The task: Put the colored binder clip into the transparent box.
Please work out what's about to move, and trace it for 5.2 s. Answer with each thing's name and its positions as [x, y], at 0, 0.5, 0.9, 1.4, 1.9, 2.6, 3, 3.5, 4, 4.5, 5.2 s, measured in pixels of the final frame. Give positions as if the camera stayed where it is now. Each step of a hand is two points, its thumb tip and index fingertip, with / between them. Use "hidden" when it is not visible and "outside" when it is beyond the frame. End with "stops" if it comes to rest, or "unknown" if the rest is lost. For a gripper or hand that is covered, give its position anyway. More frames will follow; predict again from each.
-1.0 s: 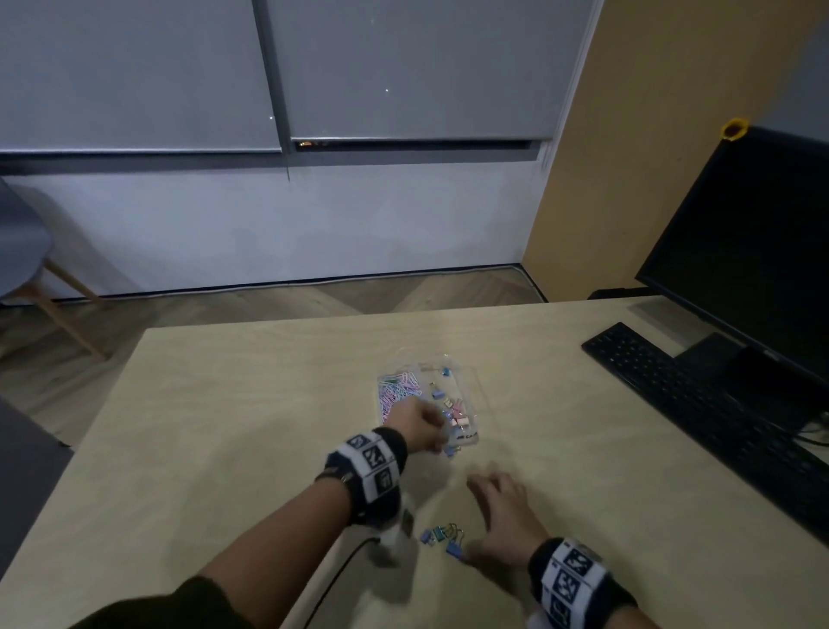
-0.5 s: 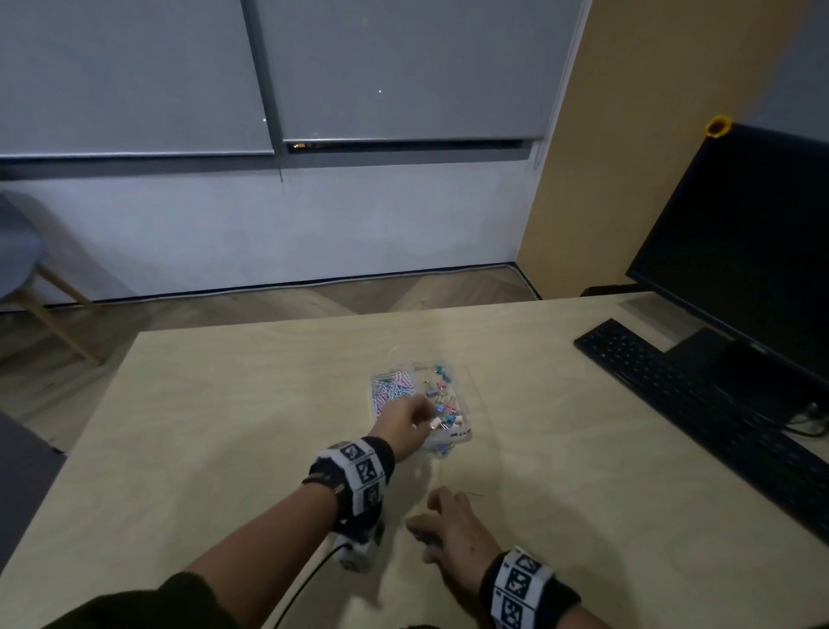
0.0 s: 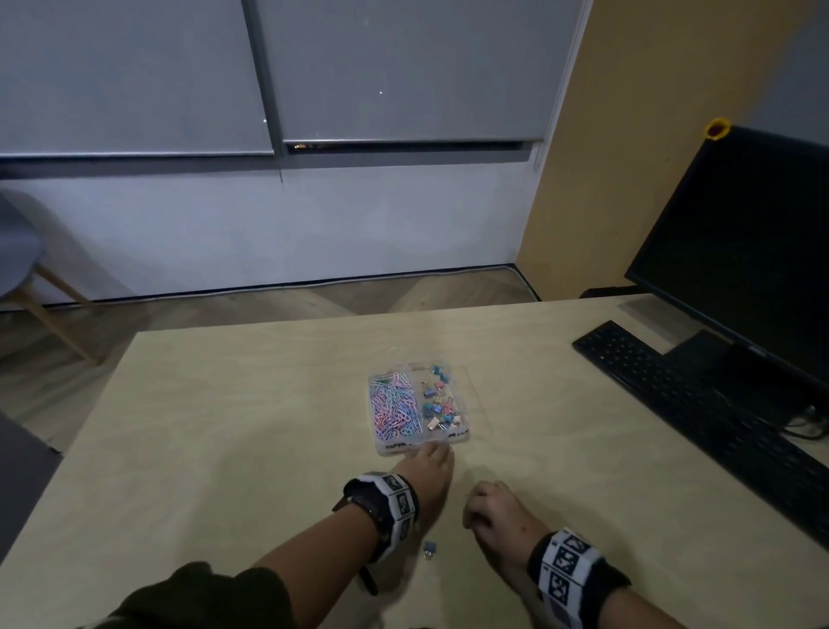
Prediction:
transparent plastic box of clips: [417, 406] [417, 406] [417, 406] [417, 406] [417, 406] [408, 426] [410, 451] [415, 460] stops
left hand: [429, 494]/[445, 451] [431, 540]/[437, 531] [421, 528]/[429, 522] [448, 411]/[445, 389] [429, 451]/[439, 432] [385, 455]/[381, 456] [379, 495]/[378, 486] [382, 506]/[380, 495] [376, 502]/[377, 494] [379, 504]/[378, 498] [374, 509]/[375, 502]
right hand: [469, 512]/[459, 518] [478, 474]/[466, 484] [447, 394]/[435, 394] [493, 464]/[477, 457] [474, 500]/[478, 501] [456, 444]/[454, 453] [413, 452]/[396, 464] [388, 481]/[374, 474] [370, 477]/[384, 475] [414, 439]/[407, 444] [409, 477]/[401, 493]

